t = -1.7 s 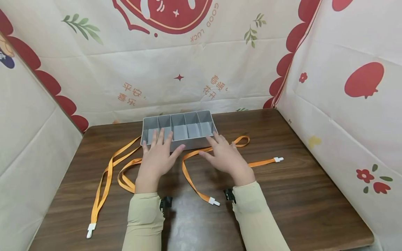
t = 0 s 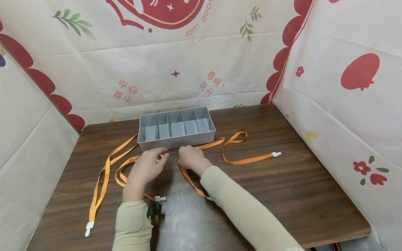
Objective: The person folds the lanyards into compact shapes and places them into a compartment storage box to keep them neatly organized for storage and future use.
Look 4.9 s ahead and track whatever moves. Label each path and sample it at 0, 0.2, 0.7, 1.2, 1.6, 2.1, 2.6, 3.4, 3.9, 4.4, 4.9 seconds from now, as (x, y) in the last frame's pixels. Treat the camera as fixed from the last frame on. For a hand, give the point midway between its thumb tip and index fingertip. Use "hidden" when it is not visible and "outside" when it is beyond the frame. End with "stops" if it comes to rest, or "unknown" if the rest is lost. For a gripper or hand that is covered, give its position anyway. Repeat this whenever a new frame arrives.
orange lanyard with white clip: (182, 167) (182, 168) (176, 158) (183, 153) (183, 156) (184, 151) (185, 148) (185, 149) (184, 147) (180, 141) (181, 144)
left hand: (175, 153) (175, 152) (182, 144) (188, 146) (188, 150) (187, 141) (188, 137) (189, 135) (189, 135) (190, 134) (192, 135)
right hand: (187, 161) (187, 161) (186, 158) (185, 152) (189, 156) (185, 149) (184, 139) (180, 131) (181, 139) (182, 131) (181, 132)

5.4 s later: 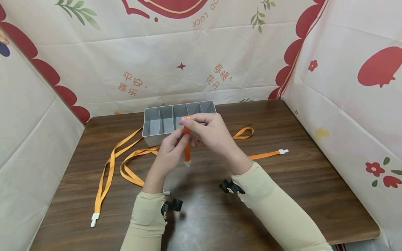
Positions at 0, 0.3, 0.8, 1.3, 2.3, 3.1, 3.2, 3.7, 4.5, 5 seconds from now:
orange lanyard with white clip: (187, 139) (188, 133) (192, 128) (195, 128) (193, 130) (194, 129) (194, 129) (196, 130) (197, 132) (191, 136)
left hand: (198, 135) (198, 140) (203, 144) (206, 148) (204, 147) (207, 143) (207, 142) (207, 146) (206, 153) (203, 146)
right hand: (187, 124) (190, 119) (193, 111) (195, 106) (194, 114) (196, 112) (196, 113) (199, 109) (202, 107) (202, 122)

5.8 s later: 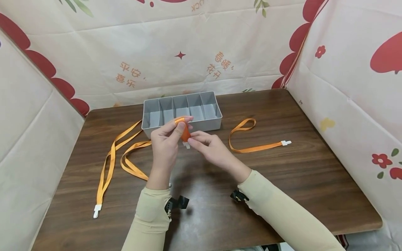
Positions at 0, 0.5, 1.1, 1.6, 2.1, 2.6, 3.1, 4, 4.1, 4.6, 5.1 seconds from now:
right hand: (193, 142) (190, 142) (192, 146) (192, 145) (192, 146) (193, 144) (193, 146) (194, 146) (193, 147) (190, 151) (191, 153)

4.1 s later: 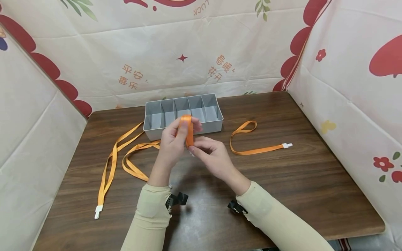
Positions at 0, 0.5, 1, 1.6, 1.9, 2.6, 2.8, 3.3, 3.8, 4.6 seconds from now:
left hand: (199, 120) (192, 120) (195, 120) (196, 122) (199, 125) (198, 123) (200, 125) (199, 123) (199, 121) (192, 128)

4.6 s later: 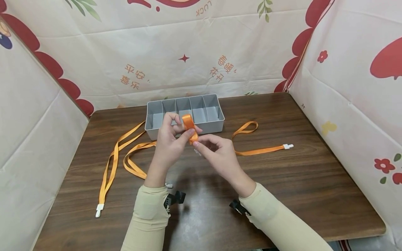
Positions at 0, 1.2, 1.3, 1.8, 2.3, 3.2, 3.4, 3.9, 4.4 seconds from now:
orange lanyard with white clip: (190, 128) (195, 130) (195, 132) (192, 132) (192, 134) (195, 135) stops
left hand: (194, 128) (203, 127) (200, 126) (196, 124) (199, 128) (201, 126) (200, 125) (203, 126) (204, 128)
right hand: (200, 143) (201, 122) (202, 125) (202, 140) (201, 142) (207, 144) (205, 142) (206, 138) (203, 135)

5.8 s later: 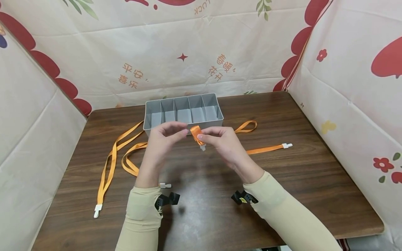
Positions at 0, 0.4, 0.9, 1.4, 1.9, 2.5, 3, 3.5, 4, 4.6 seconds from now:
orange lanyard with white clip: (197, 135) (198, 133) (198, 132) (199, 134) (198, 135) (205, 113) (204, 98) (209, 101) hidden hidden
left hand: (194, 128) (174, 126) (159, 119) stops
right hand: (204, 135) (205, 132) (206, 133) (206, 135) (206, 136) (212, 114) (212, 101) (218, 105) stops

